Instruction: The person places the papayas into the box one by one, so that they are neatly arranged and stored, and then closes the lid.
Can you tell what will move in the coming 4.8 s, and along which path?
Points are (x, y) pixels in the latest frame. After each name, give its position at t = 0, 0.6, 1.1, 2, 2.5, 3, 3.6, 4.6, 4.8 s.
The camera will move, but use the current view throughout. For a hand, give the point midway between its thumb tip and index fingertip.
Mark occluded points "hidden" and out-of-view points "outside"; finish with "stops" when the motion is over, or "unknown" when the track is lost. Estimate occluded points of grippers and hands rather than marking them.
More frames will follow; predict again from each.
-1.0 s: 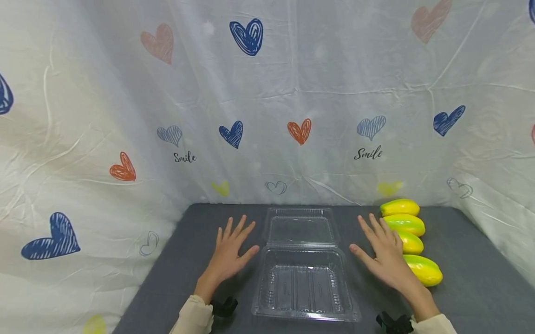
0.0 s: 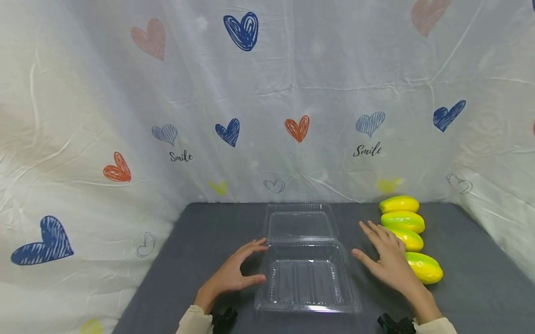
yellow-green papaya: (420, 268) (420, 268) (420, 268) (410, 265) (411, 268) (414, 275) (410, 271) (396, 261) (390, 255)
right hand: (355, 237) (382, 243) (400, 250) (406, 259) (407, 262) (407, 263) (404, 263) (391, 253) (385, 248)

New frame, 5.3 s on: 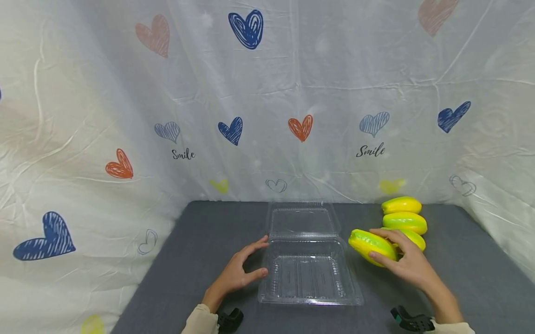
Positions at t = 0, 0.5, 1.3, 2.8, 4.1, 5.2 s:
yellow-green papaya: (373, 248) (360, 249) (343, 244) (313, 247) (295, 251) (289, 255)
right hand: (370, 242) (356, 245) (341, 240) (309, 246) (290, 250) (285, 253)

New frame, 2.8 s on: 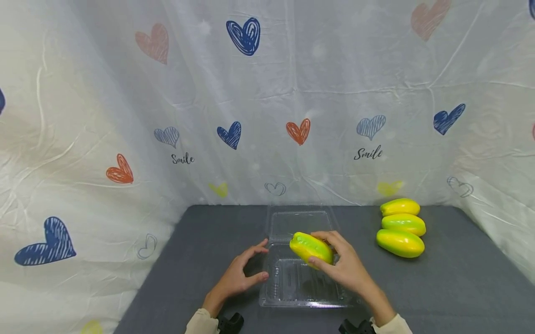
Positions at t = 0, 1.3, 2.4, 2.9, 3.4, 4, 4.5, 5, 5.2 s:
yellow-green papaya: (312, 250) (294, 253) (288, 258) stops
right hand: (308, 248) (289, 252) (284, 255) stops

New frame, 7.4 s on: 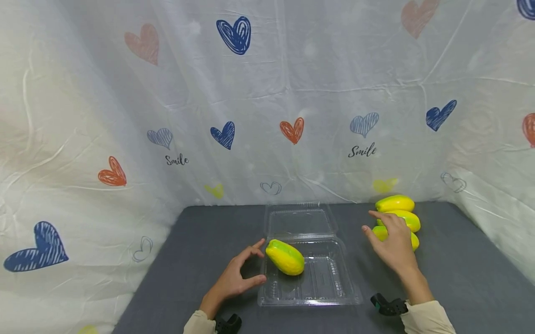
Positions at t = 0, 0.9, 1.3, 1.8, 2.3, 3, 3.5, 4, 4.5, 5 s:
yellow-green papaya: (395, 239) (395, 239) (394, 239) (393, 239) (393, 241) (392, 242) (390, 243) (389, 242) (388, 238) (384, 236)
right hand: (367, 223) (388, 227) (392, 231) (393, 235) (393, 238) (391, 238) (388, 240) (385, 240) (383, 236) (380, 233)

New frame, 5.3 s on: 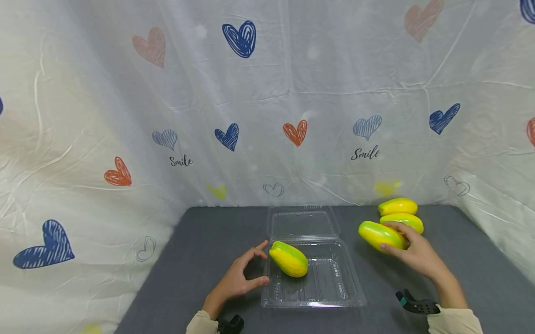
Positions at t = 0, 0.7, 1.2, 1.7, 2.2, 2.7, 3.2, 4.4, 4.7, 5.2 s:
yellow-green papaya: (382, 237) (378, 237) (377, 235) (375, 234) (368, 235) (361, 236) (358, 235) stops
right hand: (379, 235) (376, 233) (375, 233) (372, 231) (366, 232) (359, 233) (357, 234) (357, 234) stops

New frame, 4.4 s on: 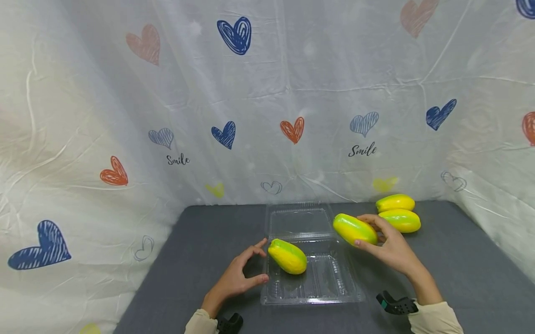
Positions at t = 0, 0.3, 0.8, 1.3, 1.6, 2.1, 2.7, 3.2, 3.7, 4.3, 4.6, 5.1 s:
yellow-green papaya: (355, 231) (354, 232) (352, 232) (350, 232) (350, 232) (348, 233) (344, 234) (339, 236) (335, 239) (330, 241) (327, 243) (322, 246)
right hand: (354, 231) (353, 231) (351, 232) (349, 232) (349, 232) (346, 232) (342, 234) (338, 236) (334, 239) (329, 241) (326, 243) (322, 245)

